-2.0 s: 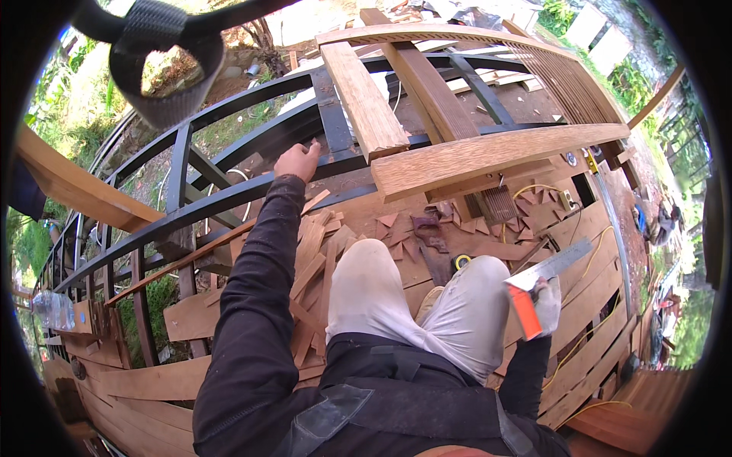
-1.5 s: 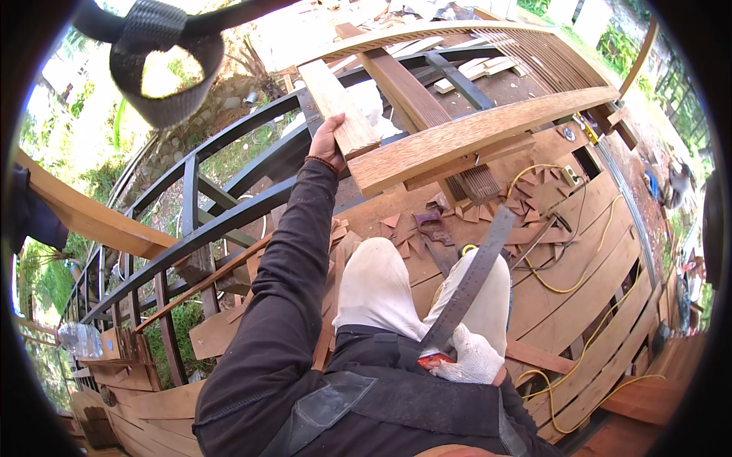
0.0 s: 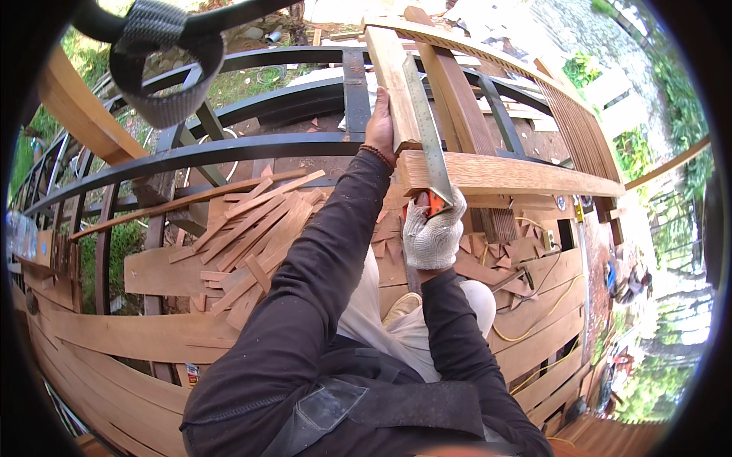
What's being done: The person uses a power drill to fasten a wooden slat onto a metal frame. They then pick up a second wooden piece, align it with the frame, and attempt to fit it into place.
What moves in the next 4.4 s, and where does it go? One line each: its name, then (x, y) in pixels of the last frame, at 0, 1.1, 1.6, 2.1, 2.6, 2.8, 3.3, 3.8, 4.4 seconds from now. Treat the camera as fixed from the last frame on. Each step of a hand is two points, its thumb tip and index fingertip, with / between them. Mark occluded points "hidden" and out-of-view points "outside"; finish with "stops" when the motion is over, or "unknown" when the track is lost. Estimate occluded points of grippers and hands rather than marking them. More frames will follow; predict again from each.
metal try square with orange handle: (430, 142) (421, 139) (538, 187) (530, 305) (475, 313) (473, 314) (471, 310) stops
short light wooden board with dowels: (392, 86) (399, 87) (389, 88) (383, 89) (376, 75) (377, 85) (387, 82) stops
left hand: (378, 87)/(409, 92) (388, 91)/(410, 100) (386, 95)/(396, 101) (376, 99)/(384, 107) (364, 91)/(373, 99) (366, 104)/(375, 112) (369, 123)/(376, 131) (376, 134)/(383, 140) (375, 140)/(382, 145)
right hand: (420, 196)/(444, 181) (417, 198)/(436, 179) (528, 222)/(534, 218) (516, 326)/(515, 326) (467, 331)/(467, 332) (464, 332)/(462, 334) (457, 326)/(452, 330) (460, 321)/(453, 325) (457, 322)/(451, 331)

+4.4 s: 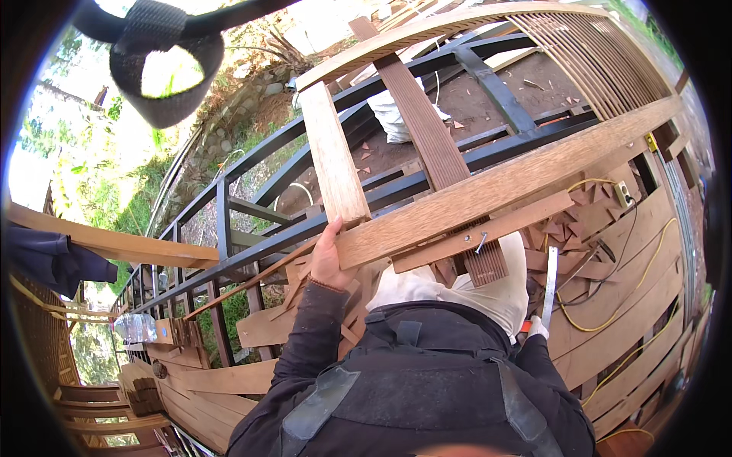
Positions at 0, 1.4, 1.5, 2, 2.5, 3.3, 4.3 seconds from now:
metal try square with orange handle: (549, 291) hidden hidden (513, 245) (513, 245) hidden hidden
short light wooden board with dowels: (333, 154) (342, 149) (344, 150) (333, 152) (334, 155) (339, 152) (351, 167)
left hand: (336, 218)/(354, 210) (337, 170)/(367, 160) (337, 173)/(372, 166) (329, 179)/(356, 172) (330, 182)/(364, 174) (339, 174)/(368, 165) (334, 171)/(367, 159)
right hand: (533, 315)/(530, 323) (399, 271)/(403, 212) (387, 266)/(399, 220) (384, 270)/(398, 222) (389, 266)/(402, 226) (397, 271)/(400, 211) (381, 283)/(395, 223)

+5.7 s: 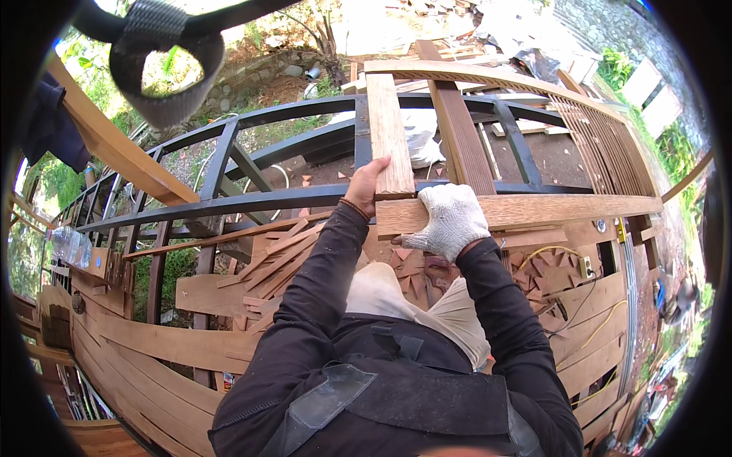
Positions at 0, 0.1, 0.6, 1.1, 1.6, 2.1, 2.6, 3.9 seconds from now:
short light wooden board with dowels: (388, 131) (388, 134) (382, 115) (365, 158) (511, 198) (539, 282) (524, 291) (482, 397)
left hand: (384, 157)/(402, 164) (385, 159)/(402, 164) (369, 130)/(394, 132) (351, 195)/(374, 191) (423, 305)/(433, 270) (441, 299)/(450, 289) (451, 294)/(456, 283) (515, 436)/(557, 422)
right hand: (400, 239)/(427, 207) (402, 240)/(428, 208) (402, 246)/(426, 210) (420, 245)/(447, 198) (443, 281)/(457, 245) (539, 286)/(539, 276) (525, 292)/(524, 283) (469, 396)/(470, 403)

